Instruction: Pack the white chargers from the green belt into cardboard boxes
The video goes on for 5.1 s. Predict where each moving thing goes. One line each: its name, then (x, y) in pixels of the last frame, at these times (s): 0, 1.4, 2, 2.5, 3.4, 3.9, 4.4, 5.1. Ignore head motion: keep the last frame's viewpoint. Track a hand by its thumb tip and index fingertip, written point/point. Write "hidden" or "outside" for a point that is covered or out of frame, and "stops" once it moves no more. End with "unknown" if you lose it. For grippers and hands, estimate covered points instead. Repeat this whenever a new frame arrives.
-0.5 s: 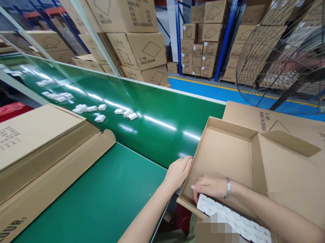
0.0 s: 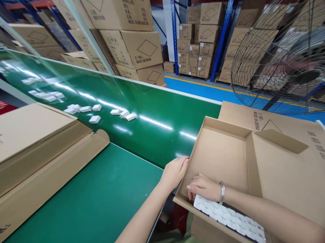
left hand: (187, 160)/(190, 160) (252, 221)/(271, 235) (258, 227)/(256, 232) unknown
right hand: (186, 186)/(191, 202) (189, 177)/(194, 203) (189, 176)/(194, 203) (188, 178)/(194, 204) (189, 176)/(190, 202) (190, 175)/(190, 202) (189, 178)/(190, 200) (177, 144)/(180, 151)

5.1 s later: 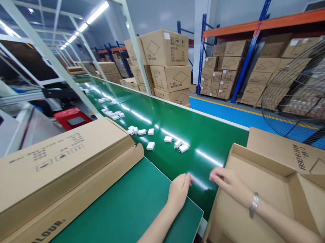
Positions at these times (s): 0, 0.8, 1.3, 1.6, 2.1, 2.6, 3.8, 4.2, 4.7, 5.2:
pair of white chargers: (181, 146) (181, 144) (187, 148) (194, 158) (219, 191) outside outside stops
stack of four white chargers: (151, 132) (151, 132) (151, 132) (151, 132) (151, 132) (151, 132) (151, 132) (151, 132) (169, 143) (173, 144)
left hand: (188, 173)/(194, 179) (189, 177)/(194, 179) (189, 176)/(194, 179) (188, 176)/(194, 179) (189, 177)/(194, 179) (190, 180)/(194, 182) (191, 180)/(194, 183) (176, 161)/(171, 160) (163, 150)/(162, 145) (163, 146)/(167, 145)
right hand: (209, 175)/(210, 183) (189, 141)/(185, 142) (193, 141)/(187, 142) (188, 150)/(187, 153) (222, 188)/(214, 185) (252, 233)/(233, 236) (221, 218)/(229, 235) (197, 161)/(196, 155) (177, 145)/(179, 138) (175, 147)/(174, 140)

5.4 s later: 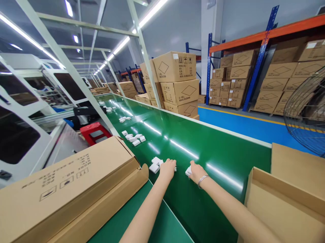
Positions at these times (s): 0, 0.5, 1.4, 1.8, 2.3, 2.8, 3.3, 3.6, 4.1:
stack of four white chargers: (188, 171) (196, 189) outside outside hidden hidden outside outside hidden
left hand: (174, 170)/(177, 166) (194, 204)/(195, 185) (181, 196)/(184, 198) (181, 203)/(182, 209) (182, 205)/(182, 213) (181, 205)/(183, 211) stops
right hand: (190, 175)/(190, 166) (203, 198)/(196, 183) (240, 230)/(223, 242) outside unknown

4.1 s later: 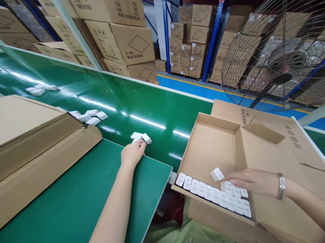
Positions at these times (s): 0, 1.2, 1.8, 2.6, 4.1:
stack of four white chargers: (233, 188) (227, 187) (225, 183) (223, 179) (223, 179)
pair of white chargers: (137, 138) (146, 142) (152, 141) (166, 138) (207, 167)
white charger: (147, 138) (147, 138) (158, 140) (202, 150) (215, 166)
left hand: (143, 144)/(147, 147) (140, 140)/(142, 139) (153, 147)/(148, 143) (168, 144)/(170, 137) (200, 168)/(207, 161)
right hand: (231, 179)/(229, 185) (225, 179)/(219, 176) (156, 143)/(160, 142) (201, 158)/(198, 148) (214, 172)/(209, 157)

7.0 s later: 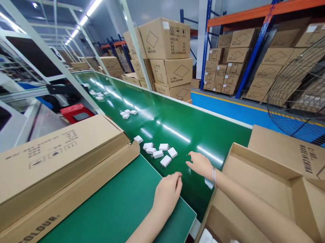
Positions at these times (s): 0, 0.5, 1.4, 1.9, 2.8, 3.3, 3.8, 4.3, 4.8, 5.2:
pair of white chargers: (170, 151) (164, 150) (179, 149) hidden hidden (231, 242) outside hidden hidden hidden
white charger: (166, 161) (172, 161) (184, 163) outside (218, 223) (216, 218) hidden hidden hidden hidden
stack of three white chargers: (153, 151) (153, 151) (153, 151) (153, 151) (153, 151) (153, 151) (153, 151) (181, 178) (186, 177) (184, 175)
left hand: (178, 177)/(181, 176) (168, 163)/(171, 161) (185, 170)/(187, 160) outside (215, 236)/(221, 204) (211, 220)/(220, 215) (214, 219)/(216, 221) (172, 170)/(175, 171) (180, 167)/(185, 168) (173, 173)/(176, 168)
right hand: (188, 160)/(189, 155) (173, 155)/(176, 151) (192, 156)/(197, 148) outside outside/(241, 231) (229, 230)/(228, 224) (222, 234)/(229, 241) (187, 180)/(185, 177) (197, 178)/(192, 174) (189, 179)/(184, 171)

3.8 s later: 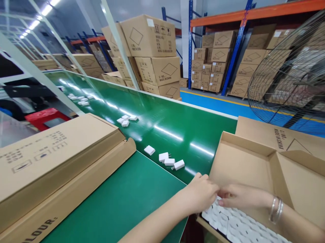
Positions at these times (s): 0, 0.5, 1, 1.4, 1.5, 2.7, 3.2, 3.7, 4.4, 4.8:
stack of three white chargers: (171, 162) (180, 165) (184, 162) (182, 162) (183, 156) (210, 164) (237, 194) (234, 197) (235, 196) (241, 192)
white charger: (149, 150) (149, 150) (149, 150) (149, 150) (149, 150) (192, 161) (217, 188) (216, 189) (217, 189) (221, 188)
left hand: (212, 191)/(213, 193) (170, 161)/(173, 162) (177, 157)/(182, 158) (171, 164)/(173, 159) (172, 163)/(173, 158) (190, 169)/(193, 157) (210, 195)/(217, 181) (210, 197)/(218, 182) (211, 199)/(219, 182) (215, 203)/(219, 180)
right hand: (219, 200)/(225, 206) (185, 167)/(183, 165) (194, 164)/(189, 161) (187, 167)/(181, 161) (185, 160)/(181, 151) (209, 160)/(201, 160) (232, 179)/(219, 187) (232, 180)/(219, 188) (233, 181)/(220, 189) (238, 181)/(224, 188)

